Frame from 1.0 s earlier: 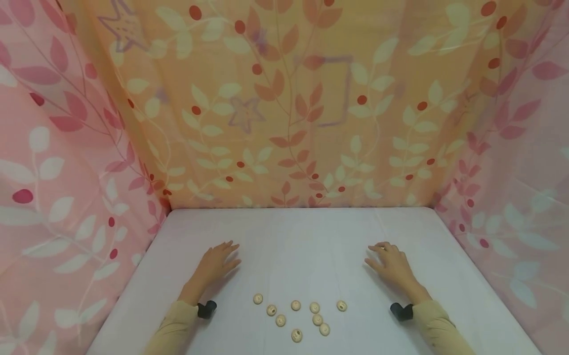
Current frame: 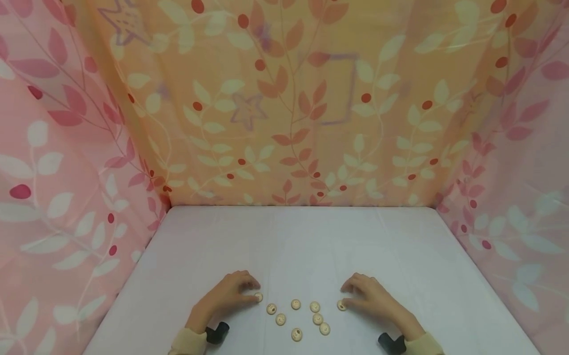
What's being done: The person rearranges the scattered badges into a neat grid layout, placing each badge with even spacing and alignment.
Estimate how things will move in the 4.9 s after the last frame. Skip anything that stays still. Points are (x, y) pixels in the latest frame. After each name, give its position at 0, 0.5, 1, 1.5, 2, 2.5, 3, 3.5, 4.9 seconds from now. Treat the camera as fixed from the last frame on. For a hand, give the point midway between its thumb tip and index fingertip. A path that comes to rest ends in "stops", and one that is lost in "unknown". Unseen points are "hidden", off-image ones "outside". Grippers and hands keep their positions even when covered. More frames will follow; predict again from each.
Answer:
round cream badge: (341, 305) (342, 304) (342, 301) (341, 288) (341, 278) (344, 265) (345, 255) (346, 248) (344, 245)
right hand: (342, 298) (340, 308) (340, 305) (340, 292) (340, 281) (343, 268) (345, 257) (345, 249) (344, 248)

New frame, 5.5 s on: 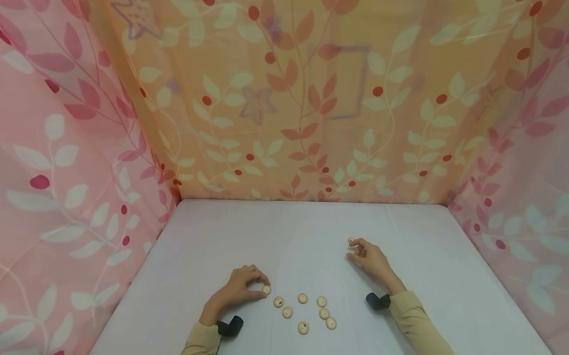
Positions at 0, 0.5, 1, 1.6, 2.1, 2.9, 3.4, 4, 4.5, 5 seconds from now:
round cream badge: (331, 323) (331, 323) (331, 323) (331, 323) (331, 323) (331, 323) (331, 322) (332, 321) (337, 318) (341, 310)
right hand: (349, 252) (344, 263) (341, 277) (338, 296) (334, 308) (330, 324) (329, 326) (331, 326) (335, 322) (340, 313)

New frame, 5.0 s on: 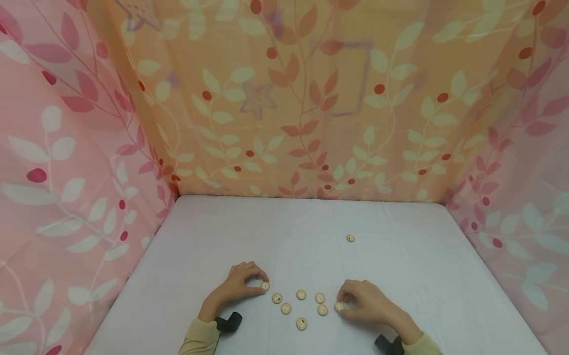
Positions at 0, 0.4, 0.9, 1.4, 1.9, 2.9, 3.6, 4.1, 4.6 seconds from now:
round cream badge: (340, 307) (343, 301) (345, 293) (349, 284) (354, 273) (367, 251) (370, 241) stops
right hand: (339, 310) (342, 305) (347, 298) (350, 287) (353, 276) (367, 252) (372, 242) stops

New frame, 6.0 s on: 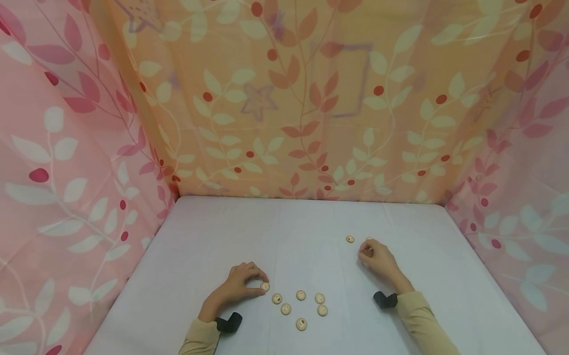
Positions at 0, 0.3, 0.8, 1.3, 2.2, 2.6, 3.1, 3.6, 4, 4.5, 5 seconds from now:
round cream badge: (319, 298) (319, 298) (319, 298) (319, 298) (319, 299) (320, 299) (321, 299) (321, 296) (326, 290) (336, 281) (345, 272)
right hand: (361, 255) (355, 258) (344, 266) (329, 278) (319, 301) (319, 303) (319, 302) (320, 300) (325, 293) (334, 283) (344, 275)

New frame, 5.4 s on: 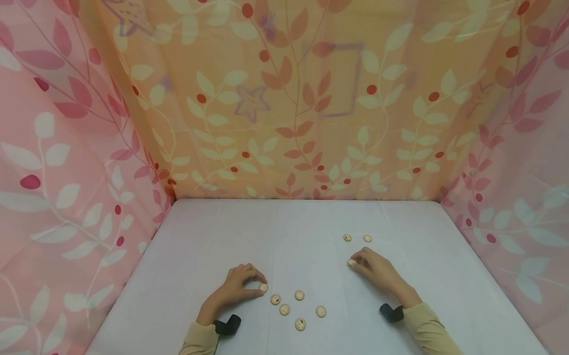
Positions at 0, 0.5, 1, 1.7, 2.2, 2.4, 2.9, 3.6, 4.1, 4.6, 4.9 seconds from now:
round cream badge: (352, 262) (364, 254) (371, 248) (381, 241) stops
right hand: (351, 265) (365, 256) (372, 249) (382, 242) (385, 239) (385, 239) (386, 237) (382, 242) (373, 246) (360, 253) (352, 259)

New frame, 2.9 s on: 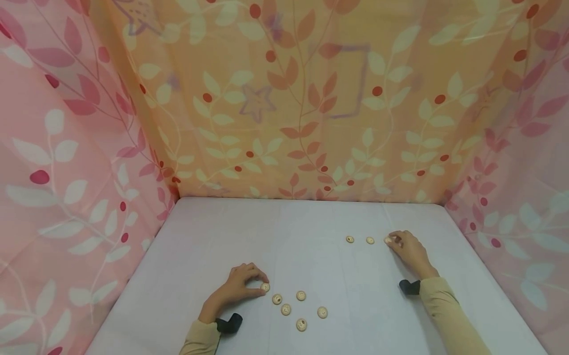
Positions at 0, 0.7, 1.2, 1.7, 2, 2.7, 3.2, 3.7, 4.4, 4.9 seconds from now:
right hand: (389, 240) (385, 244) (376, 248) (363, 255) (354, 260) (338, 277) (332, 289) (325, 301) (322, 316) (321, 316)

